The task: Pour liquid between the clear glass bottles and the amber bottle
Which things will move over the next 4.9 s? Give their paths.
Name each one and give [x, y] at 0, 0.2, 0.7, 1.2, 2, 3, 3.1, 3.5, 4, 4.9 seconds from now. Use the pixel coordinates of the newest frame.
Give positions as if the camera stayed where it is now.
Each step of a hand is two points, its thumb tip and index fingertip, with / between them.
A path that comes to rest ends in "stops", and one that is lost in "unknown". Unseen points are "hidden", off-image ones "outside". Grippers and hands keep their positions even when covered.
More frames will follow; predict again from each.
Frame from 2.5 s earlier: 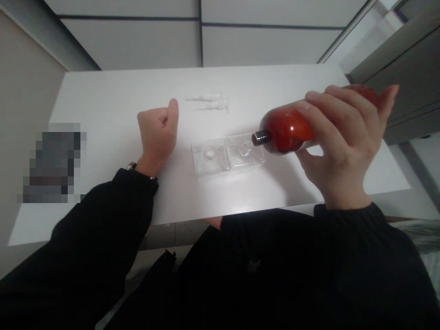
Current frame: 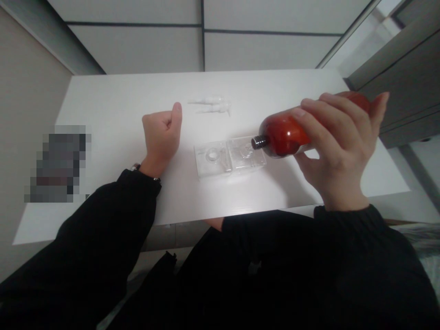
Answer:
amber bottle: [308, 126] [307, 127] [311, 126] [313, 124] [318, 121] stops
right hand: [294, 138]/[292, 112] [292, 138]/[290, 111] [297, 136]/[294, 111] [300, 134]/[295, 109] [300, 134]/[301, 104] [299, 136]/[301, 105] [299, 137]/[301, 104] [303, 133]/[302, 104] stops

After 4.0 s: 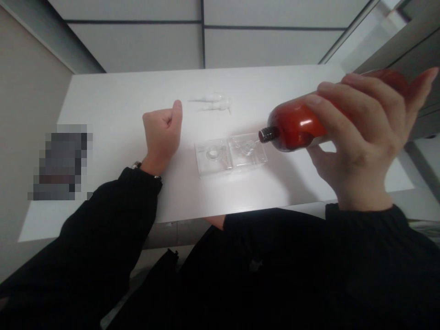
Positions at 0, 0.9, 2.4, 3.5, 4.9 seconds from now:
amber bottle: [327, 115] [326, 115] [368, 101] [365, 113] [316, 122]
left hand: [183, 100]/[164, 133] [181, 100]/[164, 133] [252, 137]/[246, 124] [220, 170]/[210, 123] [166, 98]/[160, 123]
right hand: [306, 126]/[308, 97] [308, 128]/[307, 95] [318, 125]/[396, 71] [321, 134]/[389, 79] [292, 143]/[339, 87]

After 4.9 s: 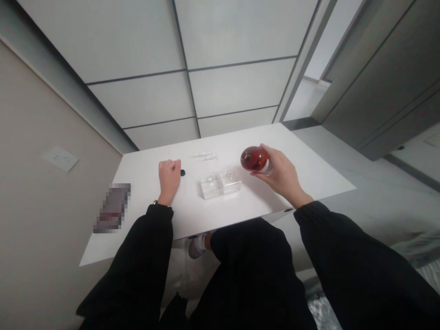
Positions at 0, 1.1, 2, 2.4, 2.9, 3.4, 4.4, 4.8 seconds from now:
amber bottle: [257, 160] [253, 157] [253, 155] [253, 154] [252, 154] stops
left hand: [180, 160]/[176, 173] [186, 163]/[177, 176] stops
right hand: [251, 173]/[259, 145] [255, 163]/[243, 148] [254, 161]/[240, 149] [255, 160]/[240, 150] stops

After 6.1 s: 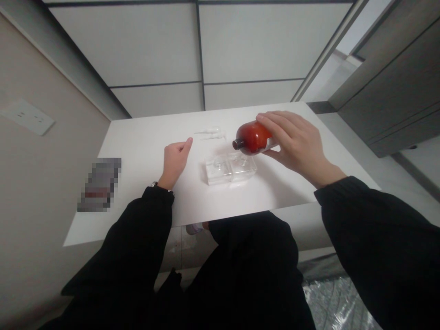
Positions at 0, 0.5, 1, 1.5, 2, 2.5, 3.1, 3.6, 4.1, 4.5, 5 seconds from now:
amber bottle: [263, 136] [240, 129] [231, 132] [230, 129] [231, 128] [231, 126] [232, 123] [234, 120] stops
right hand: [258, 147]/[254, 118] [242, 136]/[227, 119] [234, 137]/[217, 127] [234, 134]/[213, 129] [236, 134]/[215, 130] [235, 134]/[215, 128] [236, 132]/[215, 127] [237, 131]/[216, 123] [236, 128]/[216, 124] stops

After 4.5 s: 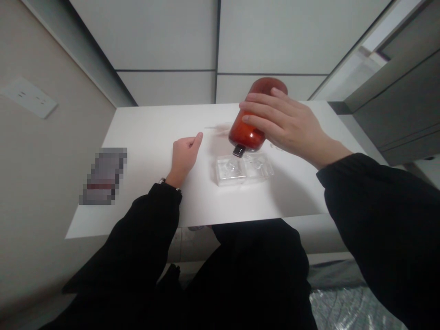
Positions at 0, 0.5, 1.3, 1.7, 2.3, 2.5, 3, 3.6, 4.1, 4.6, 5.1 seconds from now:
amber bottle: [258, 115] [258, 115] [257, 116] [256, 117] [256, 118] [256, 118] [256, 120] [255, 124] [276, 131] [302, 131] [298, 130]
right hand: [257, 125]/[236, 118] [258, 125]/[234, 118] [257, 126]/[235, 119] [258, 127]/[234, 124] [256, 129]/[231, 124] [256, 131]/[230, 126] [259, 129]/[230, 130] [258, 131]/[234, 127] [273, 140]/[263, 119] [299, 140]/[288, 122] [300, 138]/[280, 125]

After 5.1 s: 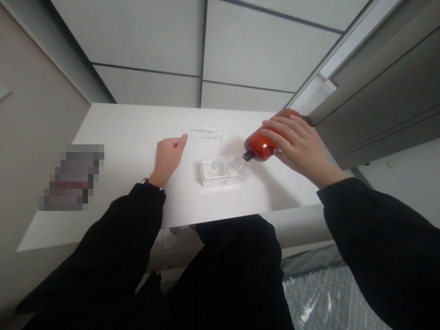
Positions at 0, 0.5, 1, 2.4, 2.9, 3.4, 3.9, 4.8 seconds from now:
amber bottle: [271, 137] [270, 135] [271, 133] [270, 131] [271, 131] [271, 132] [268, 145] [279, 169]
right hand: [272, 144]/[256, 132] [271, 144]/[252, 135] [271, 144]/[250, 137] [270, 140]/[247, 140] [270, 145]/[244, 143] [269, 145]/[241, 143] [264, 153]/[253, 135] [267, 178]/[285, 161]

